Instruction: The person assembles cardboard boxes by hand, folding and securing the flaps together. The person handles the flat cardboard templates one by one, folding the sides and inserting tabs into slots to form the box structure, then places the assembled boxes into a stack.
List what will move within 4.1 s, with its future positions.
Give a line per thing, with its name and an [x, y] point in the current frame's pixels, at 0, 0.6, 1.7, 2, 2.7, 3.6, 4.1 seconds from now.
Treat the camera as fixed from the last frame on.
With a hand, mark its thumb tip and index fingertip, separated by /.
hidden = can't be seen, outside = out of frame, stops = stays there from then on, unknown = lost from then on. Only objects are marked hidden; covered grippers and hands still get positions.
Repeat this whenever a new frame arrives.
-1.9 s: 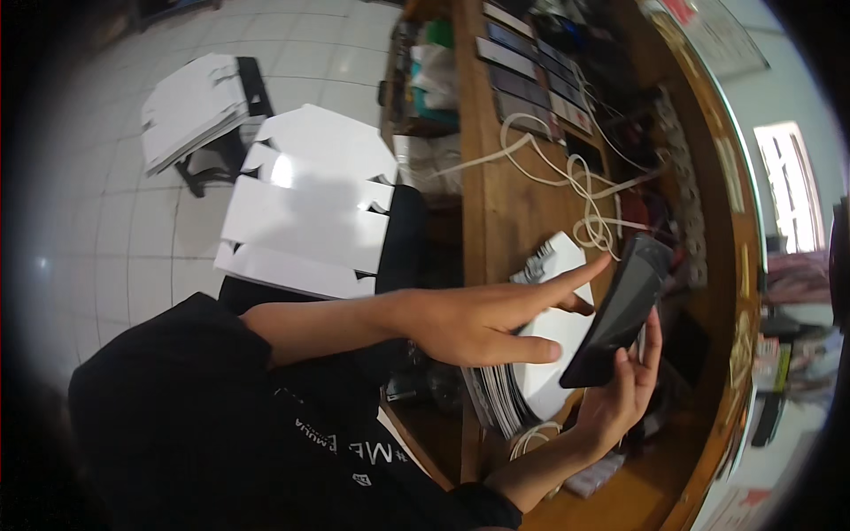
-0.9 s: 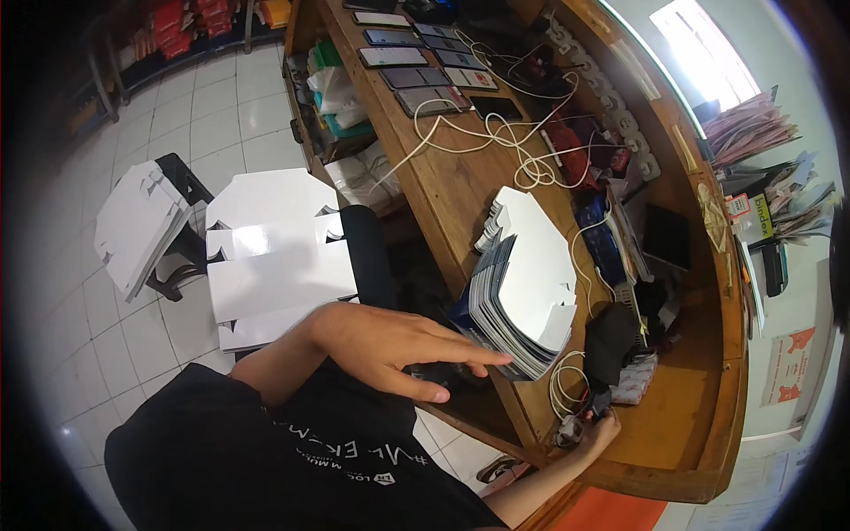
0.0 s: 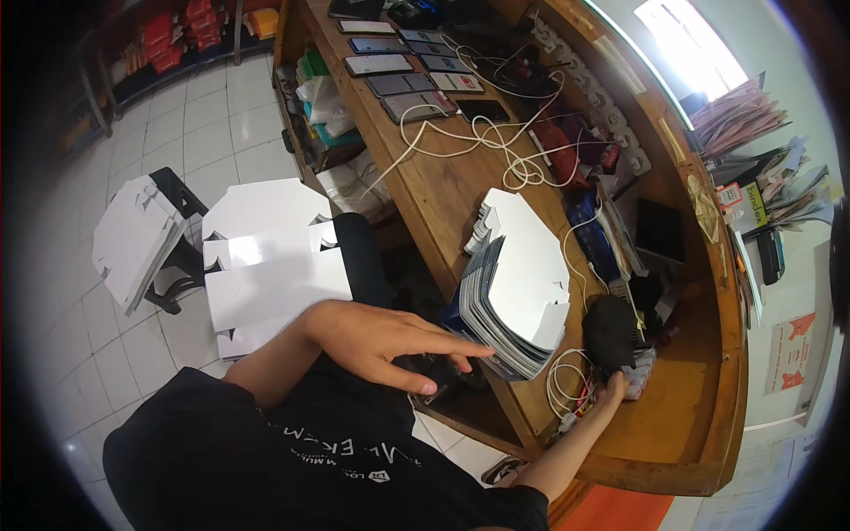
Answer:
black smartphone: [608, 376] [636, 390] hidden hidden hidden hidden hidden
white and blue cardboard box template: [272, 265] [272, 265] [272, 265] [272, 265] [272, 265] [291, 254] [293, 256]
right hand: [611, 368]/[611, 362] [644, 380]/[639, 375] unknown

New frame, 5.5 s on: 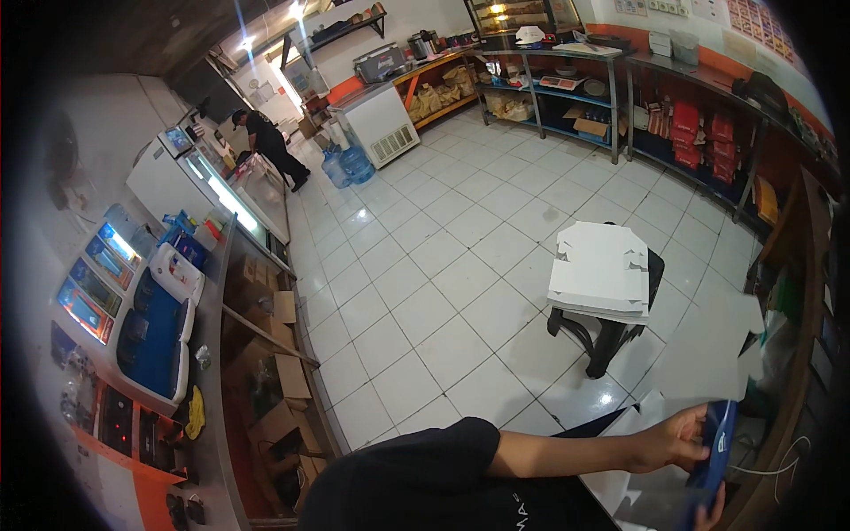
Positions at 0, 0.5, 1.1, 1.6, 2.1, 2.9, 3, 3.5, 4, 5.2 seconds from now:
white and blue cardboard box template: [711, 392] [729, 346] [725, 370] [710, 376] [693, 425] [702, 440] [693, 429] [714, 473] hidden hidden
left hand: [711, 439]/[729, 420] [721, 401]/[721, 418] [717, 398]/[721, 414] [702, 443]/[700, 452] [639, 463]/[660, 474] [680, 449]/[683, 450] [684, 455]/[709, 441] [670, 489]/[723, 483] unknown
right hand: [691, 522]/[702, 498] [702, 489]/[720, 455] [682, 462]/[708, 436] [690, 457]/[723, 432] [733, 492]/[726, 480] [691, 469]/[715, 455] [685, 471]/[706, 456] [671, 505]/[697, 489] unknown

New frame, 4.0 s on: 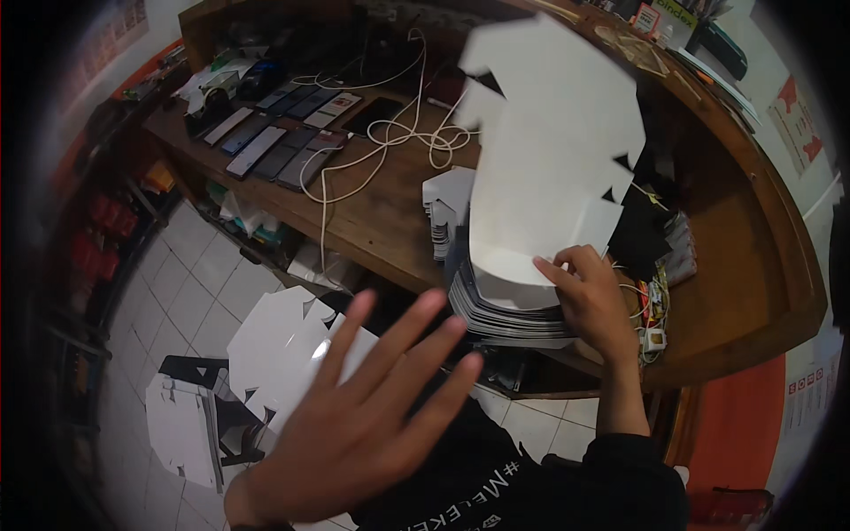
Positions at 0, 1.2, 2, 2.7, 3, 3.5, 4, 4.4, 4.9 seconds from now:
white and blue cardboard box template: [551, 159] [489, 226] stops
white and blue cardboard box template: [292, 352] [292, 352] [265, 358] [209, 388] [206, 379] [220, 356] [255, 383] [259, 385] [253, 410]
left hand: [438, 408]/[469, 359] [394, 411]/[378, 369] [318, 414]/[321, 390] [251, 406]/[249, 383] [241, 411]/[257, 384] [290, 395]/[287, 362] [305, 428]/[304, 403] [297, 392]/[292, 359] [298, 430]/[284, 377]
right hand: [560, 291]/[540, 272] [502, 420]/[500, 392] [383, 415]/[367, 379] [323, 434]/[292, 417] [326, 406]/[287, 401] [301, 372]/[284, 340] [342, 318]/[332, 320] [325, 374]/[310, 355] [332, 419]/[313, 391]

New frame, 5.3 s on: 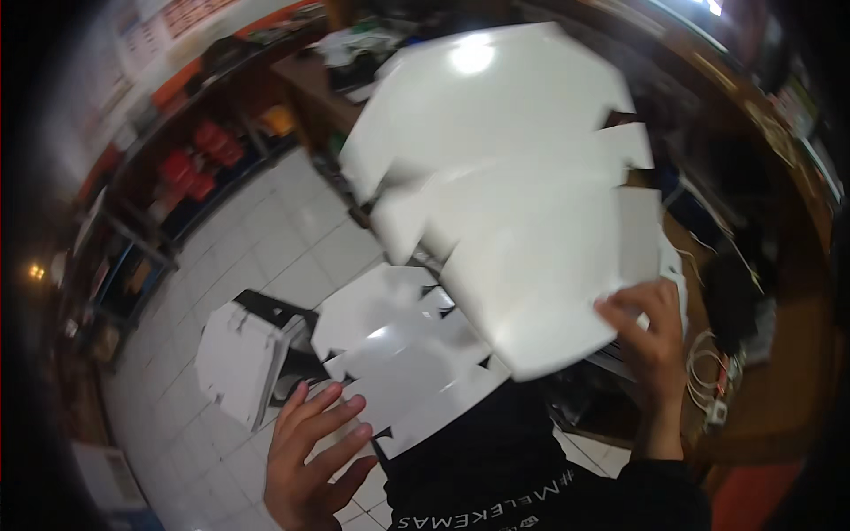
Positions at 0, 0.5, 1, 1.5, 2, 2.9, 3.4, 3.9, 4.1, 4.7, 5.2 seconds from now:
white and blue cardboard box template: [511, 199] [648, 266] stops
white and blue cardboard box template: [405, 358] [405, 358] [419, 335] [359, 337] [345, 338] [390, 336] [406, 337] [394, 345] [399, 338] [404, 301] [399, 282]
left hand: [381, 460]/[379, 425] [471, 419]/[466, 373] [439, 389]/[445, 366] [352, 401]/[369, 358] [345, 358]/[353, 338] [400, 400]/[405, 378] [411, 382]/[403, 334] [406, 390]/[398, 334] [409, 386]/[400, 332] [417, 379]/[414, 323] [414, 361]/[410, 309]
right hand: [617, 325]/[605, 308] [660, 351]/[658, 346] [586, 400]/[588, 381] [425, 414]/[396, 373] [430, 394]/[398, 384] [474, 327]/[456, 312] [432, 365]/[435, 338] [435, 386]/[429, 358] [433, 376]/[432, 353] [440, 372]/[425, 348] [435, 347]/[421, 333]

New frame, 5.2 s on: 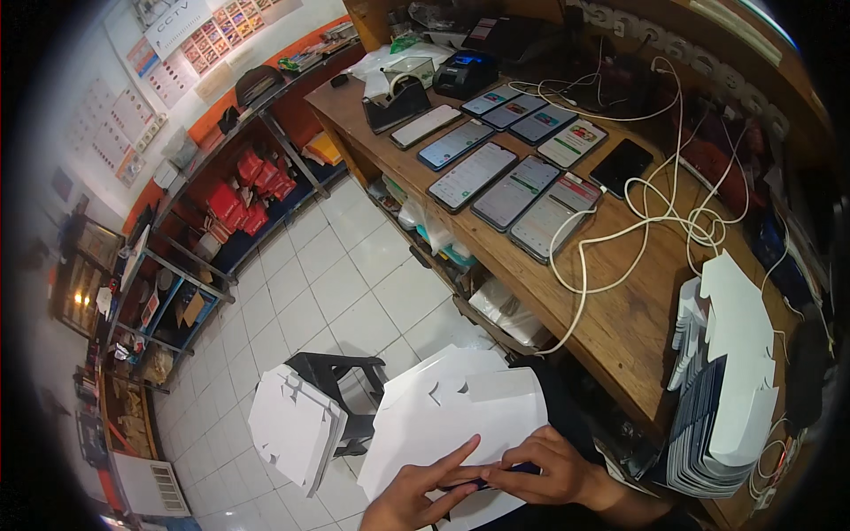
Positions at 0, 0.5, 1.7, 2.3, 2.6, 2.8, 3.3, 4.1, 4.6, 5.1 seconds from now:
white and blue cardboard box template: [458, 425] [446, 417] [743, 371] stops
white and blue cardboard box template: outside outside outside outside hidden hidden outside [434, 524] outside outside
left hand: [474, 491]/[472, 438] [465, 501]/[480, 452] [525, 506]/[516, 462] [497, 493]/[509, 475] outside/[479, 515] outside/[462, 524] [403, 529]/[419, 511] outside/[477, 527] outside/[485, 517] outside/[484, 525]
right hand: [498, 482]/[483, 474] [481, 507]/[482, 476] [707, 469]/[723, 443] [667, 493]/[699, 463] outside/[550, 518] outside outside [577, 408]/[563, 406] outside outside

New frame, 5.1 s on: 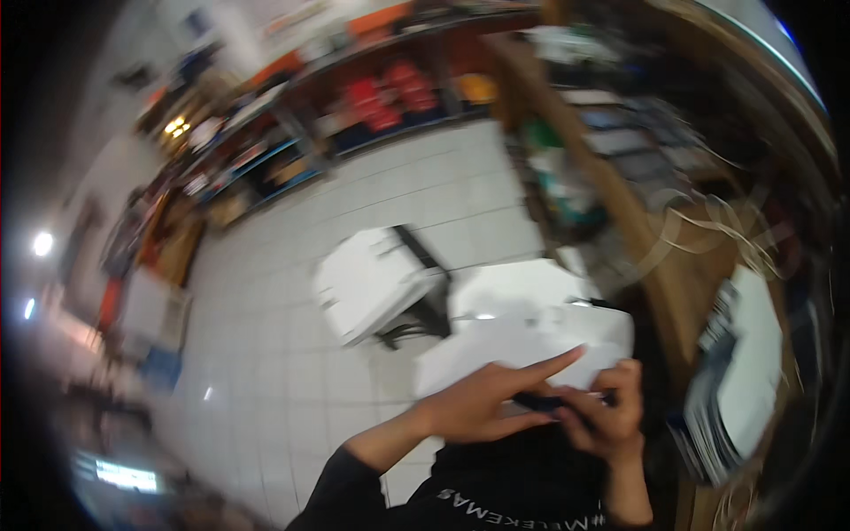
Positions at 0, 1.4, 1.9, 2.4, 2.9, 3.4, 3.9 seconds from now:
white and blue cardboard box template: [531, 356] [750, 352] stops
white and blue cardboard box template: [518, 285] [518, 285] [553, 327] [513, 301] [489, 309] [497, 276] [519, 352]
left hand: [545, 414]/[577, 343] [539, 424]/[554, 390] [530, 390]/[552, 371] [501, 336]/[509, 312] [495, 345]/[520, 332] [538, 420]/[555, 372] [514, 385]/[525, 380]
right hand: [555, 420]/[564, 392] [684, 451]/[732, 409] [575, 432]/[595, 388] [542, 401]/[548, 371] [549, 359]/[542, 330] [594, 330]/[596, 315] [607, 382]/[599, 370]

